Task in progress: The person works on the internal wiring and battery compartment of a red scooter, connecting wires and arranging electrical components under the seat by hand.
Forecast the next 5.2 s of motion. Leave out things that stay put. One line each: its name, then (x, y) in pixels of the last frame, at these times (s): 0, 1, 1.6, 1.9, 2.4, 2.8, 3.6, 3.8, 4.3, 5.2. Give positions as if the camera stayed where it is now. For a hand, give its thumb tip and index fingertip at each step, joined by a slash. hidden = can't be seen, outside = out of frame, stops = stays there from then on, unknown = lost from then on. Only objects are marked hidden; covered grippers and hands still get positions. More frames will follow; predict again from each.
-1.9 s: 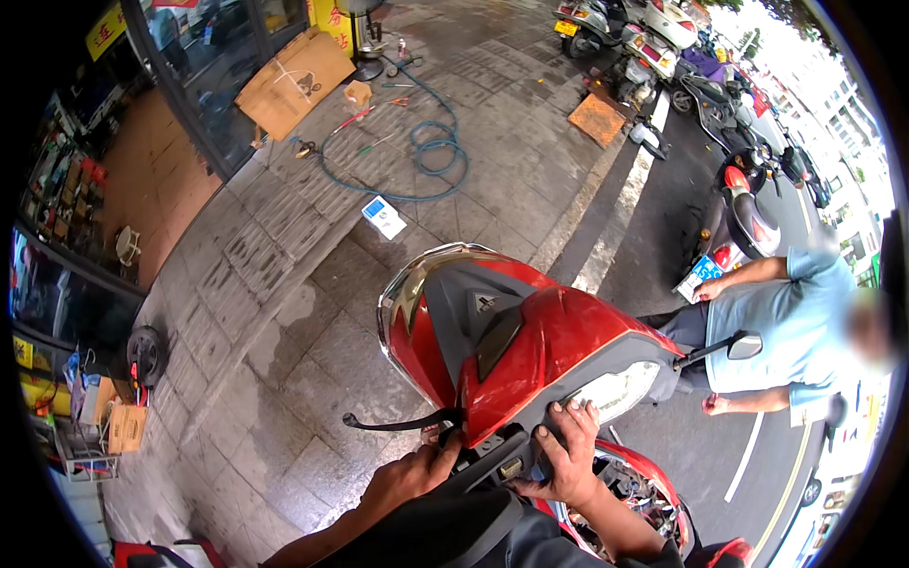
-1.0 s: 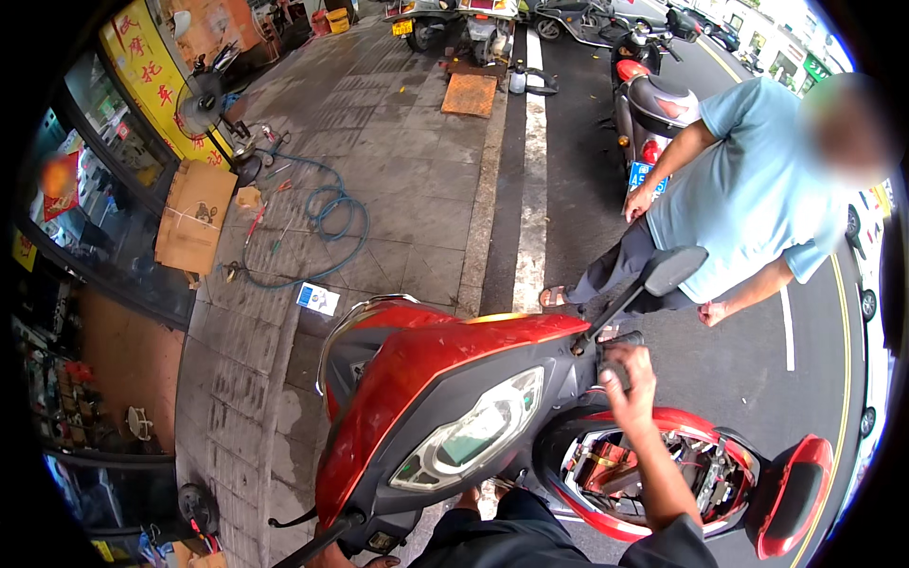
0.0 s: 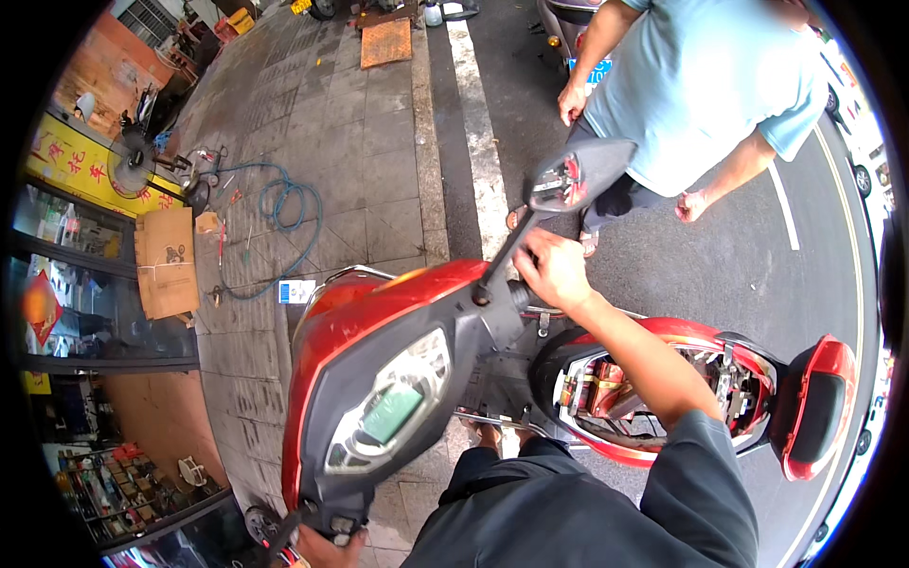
left hand: (357, 530)/(301, 508) (350, 498)/(293, 502) (325, 501)/(293, 486) (327, 503)/(298, 482) (338, 501)/(293, 476) (344, 500)/(290, 483) (319, 515)/(280, 491) (316, 513)/(279, 490) (302, 510)/(273, 497) (293, 487)/(258, 475)
right hand: (517, 252)/(528, 251) (516, 333)/(517, 272) (523, 332)/(532, 270) (519, 344)/(533, 264) (523, 332)/(535, 261) (525, 325)/(533, 261) (497, 352)/(518, 282) (504, 350)/(520, 286) (600, 340)/(585, 322) (606, 489)/(604, 487)

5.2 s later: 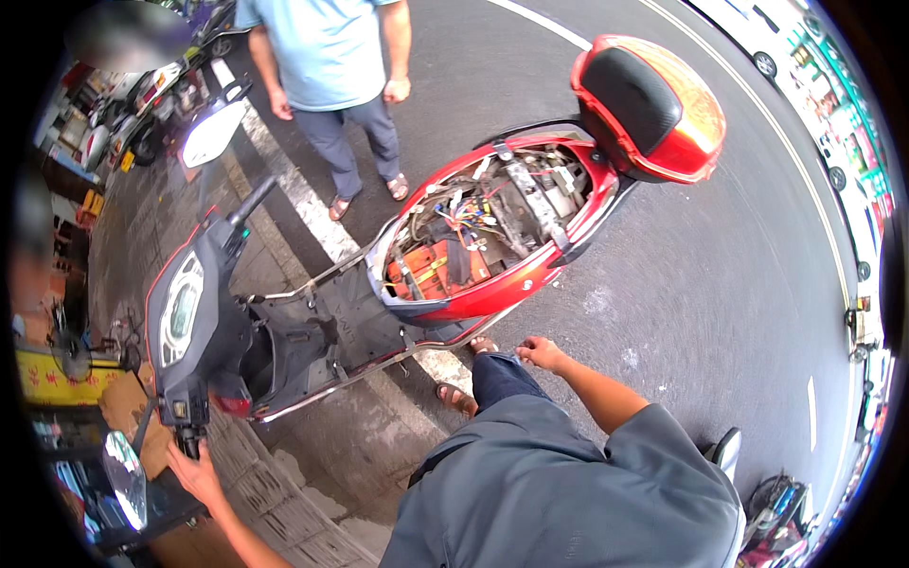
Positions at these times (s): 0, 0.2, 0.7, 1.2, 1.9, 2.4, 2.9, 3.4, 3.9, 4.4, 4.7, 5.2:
left hand: (199, 443)/(174, 438) (216, 446)/(189, 441) (218, 447)/(203, 448) (482, 477)/(481, 475) (456, 514)/(457, 511) (445, 520)/(447, 517) (414, 473)/(411, 470) (421, 486)/(421, 483) (424, 476)/(425, 472) (416, 483)/(415, 482) (465, 496)/(462, 495) (448, 506)/(445, 503)
right hand: (518, 351)/(523, 352) (531, 351)/(536, 352) (572, 303)/(574, 310) (546, 298)/(548, 301) (473, 338)/(475, 336) (490, 318)/(494, 318) (543, 200)/(545, 196) (578, 187)/(571, 175) (568, 168)/(570, 163) (481, 297)/(475, 287) (473, 269)/(486, 266) (450, 254)/(484, 253)

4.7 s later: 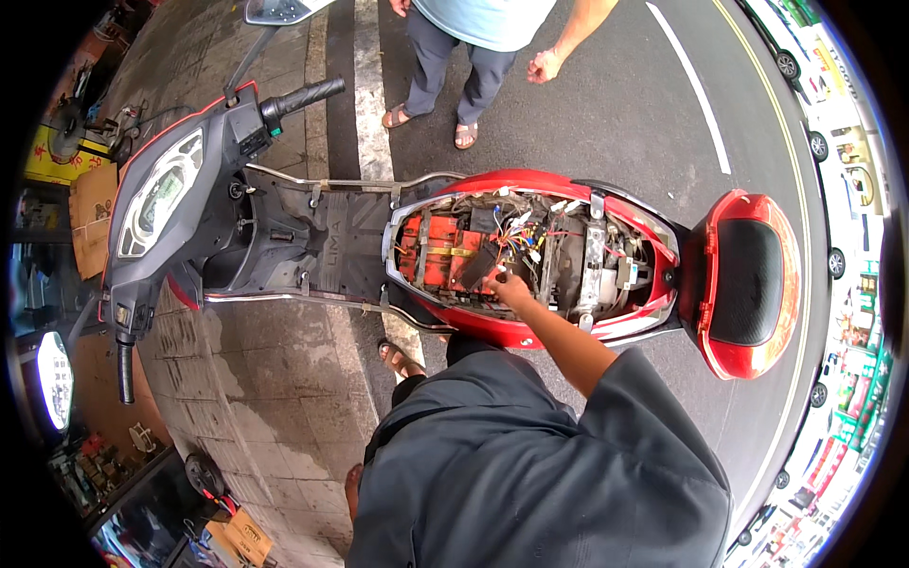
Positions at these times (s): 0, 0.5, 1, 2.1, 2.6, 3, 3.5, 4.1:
left hand: (357, 465)/(354, 461) (339, 472)/(338, 466) (353, 462)/(352, 457) (350, 465)/(351, 461) (347, 469)/(346, 464) (360, 471)/(359, 467) (364, 474)/(364, 470) (346, 460)/(345, 456)
right hand: (485, 279)/(498, 281) (472, 247)/(503, 263) (502, 272)/(525, 267) (482, 267)/(488, 266) (508, 215)/(508, 215) (512, 231)/(513, 237) (507, 249)/(512, 254) (472, 261)/(484, 241)

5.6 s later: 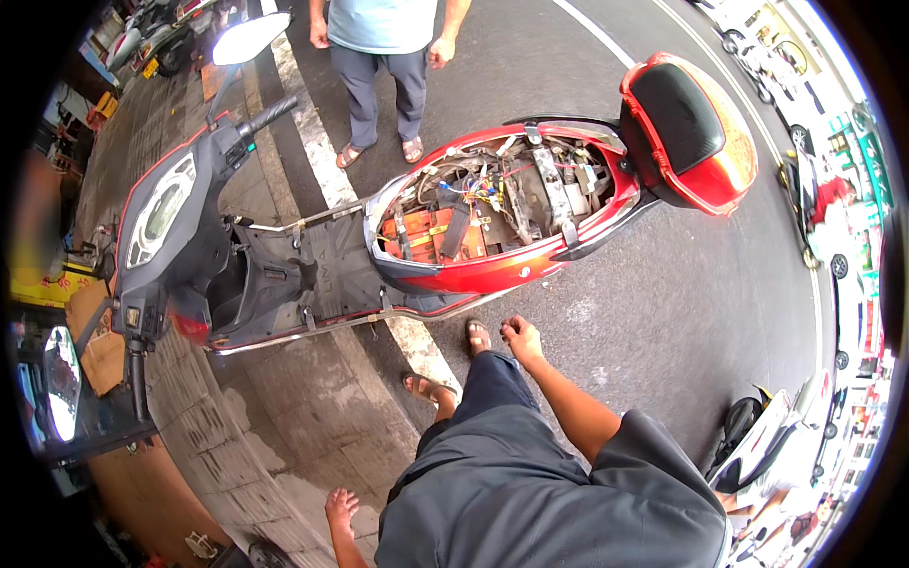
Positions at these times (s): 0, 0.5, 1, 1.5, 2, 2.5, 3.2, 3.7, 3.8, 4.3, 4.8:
black controller box with wires: (454, 231) (454, 231) (454, 231) (453, 235) (449, 244) (450, 248) (445, 248) (449, 233) (445, 225) stops
left hand: (343, 490)/(341, 488) (381, 454)/(376, 453) (393, 369)/(390, 369) (456, 217)/(442, 210) (457, 233)/(451, 219) (449, 230)/(450, 213) (442, 226)/(441, 213) (457, 198)/(455, 226) (452, 195)/(452, 220) (452, 212)/(454, 218) (451, 211)/(449, 217)
right hand: (504, 326)/(504, 324) (542, 288)/(539, 287) (597, 198)/(599, 195) (597, 207)/(601, 203) (599, 209)/(603, 205) (597, 206)/(602, 205) (595, 207)/(600, 205) (582, 207)/(589, 206) stops

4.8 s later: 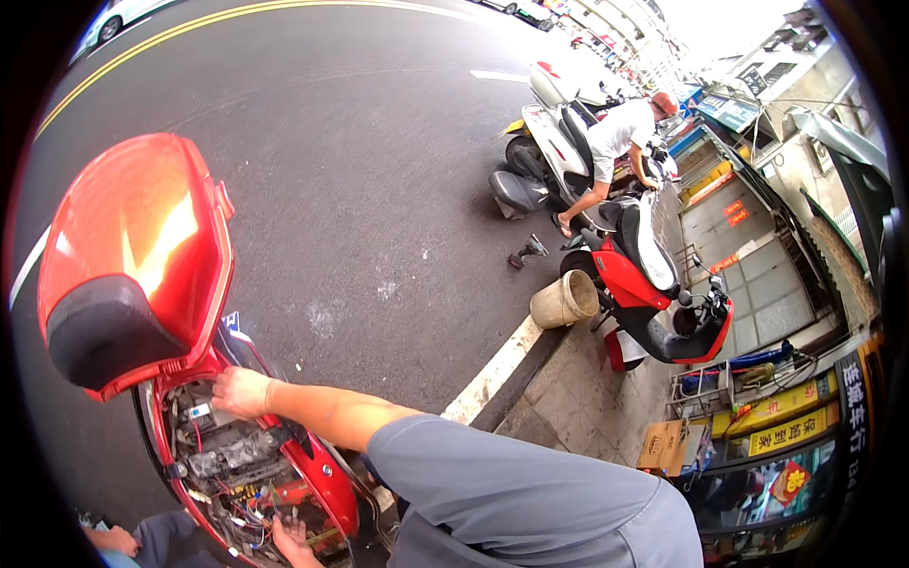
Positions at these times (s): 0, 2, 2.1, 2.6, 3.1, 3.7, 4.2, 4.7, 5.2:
left hand: (273, 516)/(277, 512) (277, 507)/(264, 511) (268, 496)/(255, 496) (288, 524)/(285, 523) (280, 529)/(267, 522) (272, 527)/(265, 523) (272, 531)/(269, 527) (278, 540)/(278, 541) (247, 515)/(253, 506)
right hand: (231, 410)/(230, 403) (292, 495)/(294, 495) (292, 491)/(294, 491) (278, 483)/(280, 482) (296, 518)/(288, 512) (304, 515)/(293, 509) (261, 499)/(256, 489) (267, 513)/(265, 509) (263, 520)/(264, 514)

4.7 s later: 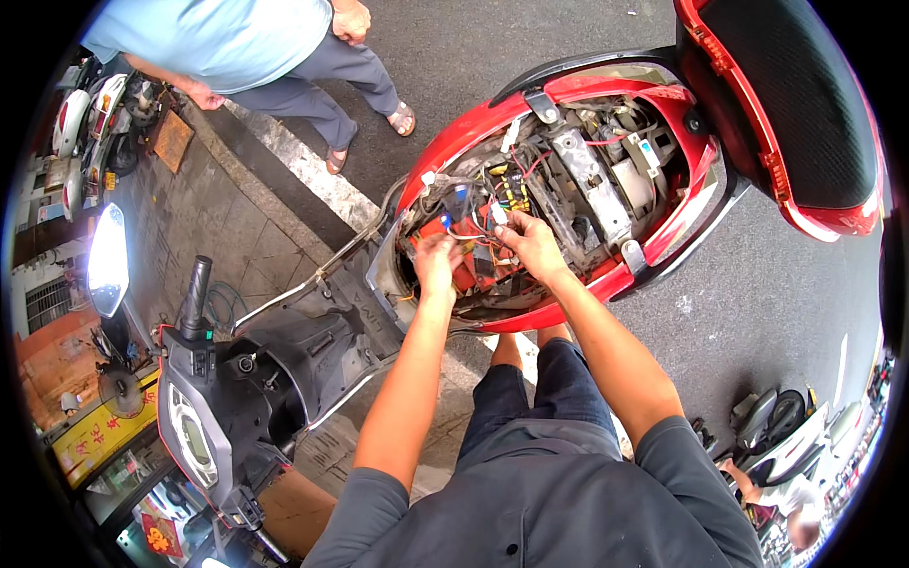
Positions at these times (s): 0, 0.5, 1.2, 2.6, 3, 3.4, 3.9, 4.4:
colored wire bundle with connectors: (480, 223) (491, 215) (493, 222) (476, 227) (493, 225) (495, 223) (506, 223) (502, 216)
left hand: (449, 237)/(444, 234) (491, 203)/(501, 210) (482, 204)/(498, 213) (489, 236)/(487, 228) (497, 238)/(498, 240) (495, 232)/(493, 232) (508, 235)/(505, 237) (506, 231)/(493, 220)
right hand: (500, 229)/(499, 224) (493, 226)/(496, 225) (492, 234)/(491, 240) (490, 231)/(475, 213) (505, 231)/(497, 221) (506, 226)/(499, 216) (522, 228)/(513, 217) (510, 221)/(511, 214)

